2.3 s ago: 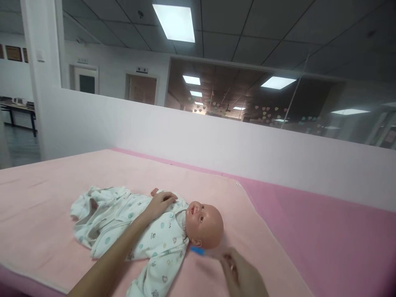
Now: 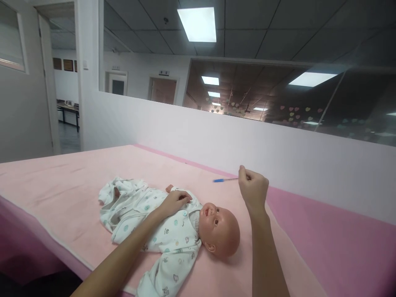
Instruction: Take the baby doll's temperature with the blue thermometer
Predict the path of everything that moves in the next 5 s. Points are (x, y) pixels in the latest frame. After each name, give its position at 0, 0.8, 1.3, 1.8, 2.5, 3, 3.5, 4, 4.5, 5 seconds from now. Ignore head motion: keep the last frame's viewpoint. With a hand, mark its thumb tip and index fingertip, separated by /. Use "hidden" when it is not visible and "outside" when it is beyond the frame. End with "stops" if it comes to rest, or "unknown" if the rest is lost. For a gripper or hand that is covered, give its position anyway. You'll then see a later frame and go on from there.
blue-capped thermometer: (226, 180) (214, 229) (200, 253) stops
left hand: (189, 197)/(193, 200) (188, 215)/(191, 215) (183, 220)/(187, 217) (183, 221)/(185, 218) (185, 211)/(191, 213) (185, 211)/(189, 212) (183, 211)/(188, 212) (184, 211)/(186, 214) (185, 212)/(186, 214) (169, 204)/(171, 206)
right hand: (241, 165)/(249, 184) (228, 197)/(237, 220) (207, 257)/(207, 267) (203, 257)/(200, 267) (185, 215)/(181, 203) (185, 213)/(182, 205) (183, 216)/(178, 200) (184, 213)/(179, 200) (185, 214)/(178, 202) (183, 222)/(172, 208)

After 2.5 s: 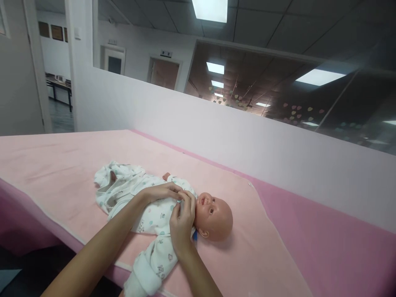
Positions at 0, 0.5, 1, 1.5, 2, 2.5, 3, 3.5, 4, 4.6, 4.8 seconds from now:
left hand: (183, 199)/(188, 201) (183, 198)/(186, 200) (181, 198)/(186, 200) (182, 199)/(183, 202) (182, 199)/(183, 201) (167, 191)/(169, 193) (160, 206)/(167, 201) (164, 198)/(166, 198) (161, 207)/(169, 200) (163, 204)/(168, 200) (163, 202)/(168, 201)
right hand: (183, 203)/(179, 191) (182, 201)/(180, 193) (180, 203)/(176, 188) (181, 201)/(177, 188) (183, 202)/(176, 190) (180, 209)/(170, 195) (171, 204)/(167, 205) (170, 204)/(165, 204) (170, 203)/(168, 205) (169, 204)/(164, 206) (169, 204)/(164, 207)

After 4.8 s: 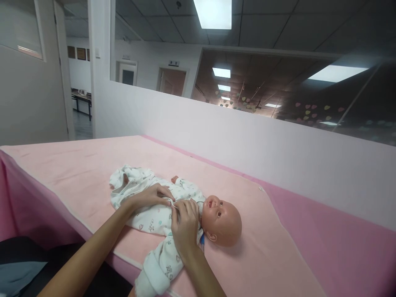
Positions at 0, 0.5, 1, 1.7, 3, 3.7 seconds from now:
left hand: (171, 204)/(175, 203) (168, 205)/(172, 197) (152, 202)/(157, 201) (151, 195)/(154, 196) (152, 197)/(152, 200) (154, 199)/(156, 198)

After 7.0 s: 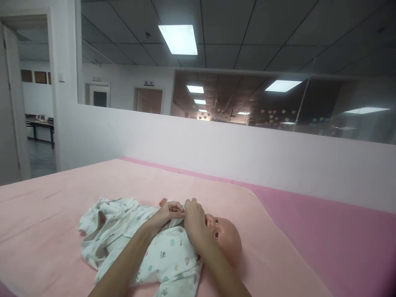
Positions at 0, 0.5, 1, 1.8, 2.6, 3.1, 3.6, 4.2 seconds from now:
left hand: (187, 214)/(183, 212) (182, 196)/(183, 194) (182, 208)/(179, 213) (186, 206)/(178, 216) stops
right hand: (192, 210)/(187, 211) (194, 218)/(190, 222) (195, 215)/(199, 223) (200, 209)/(201, 219) (201, 207)/(200, 220) (200, 207)/(200, 218) (204, 200)/(201, 210) (202, 208)/(201, 218)

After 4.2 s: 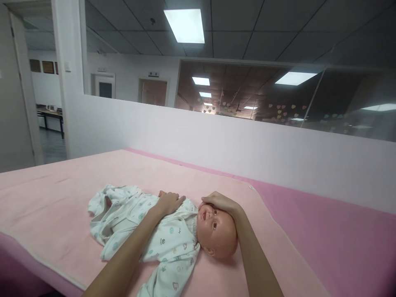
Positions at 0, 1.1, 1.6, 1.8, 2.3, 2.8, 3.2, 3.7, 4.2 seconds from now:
blue-capped thermometer: hidden hidden hidden hidden hidden hidden (196, 200) (199, 170) (195, 172)
left hand: (185, 196)/(179, 204) (185, 196)/(178, 205) (184, 193)/(183, 192) (181, 187)/(182, 185) (187, 204)/(186, 197) (184, 196)/(181, 192) (183, 195)/(182, 190) (187, 205)/(187, 201) (189, 205)/(189, 204)
right hand: (201, 198)/(200, 207) (202, 196)/(199, 204) (202, 197)/(202, 209) (202, 197)/(202, 210) (200, 198)/(202, 208) (191, 204)/(188, 206) (212, 192)/(210, 198) (220, 169)/(216, 171) (218, 171)/(214, 168)

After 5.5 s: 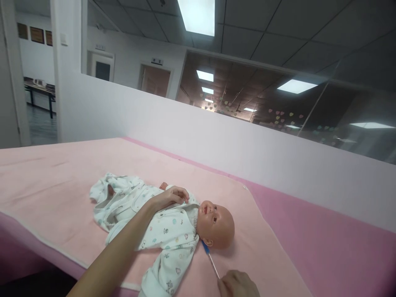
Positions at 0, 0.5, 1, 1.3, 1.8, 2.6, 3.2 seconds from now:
left hand: (183, 204)/(187, 200) (186, 204)/(187, 201) (186, 206)/(188, 203) (186, 208)/(189, 205) (184, 208)/(190, 204) (185, 211)/(191, 206) (180, 218)/(194, 201)

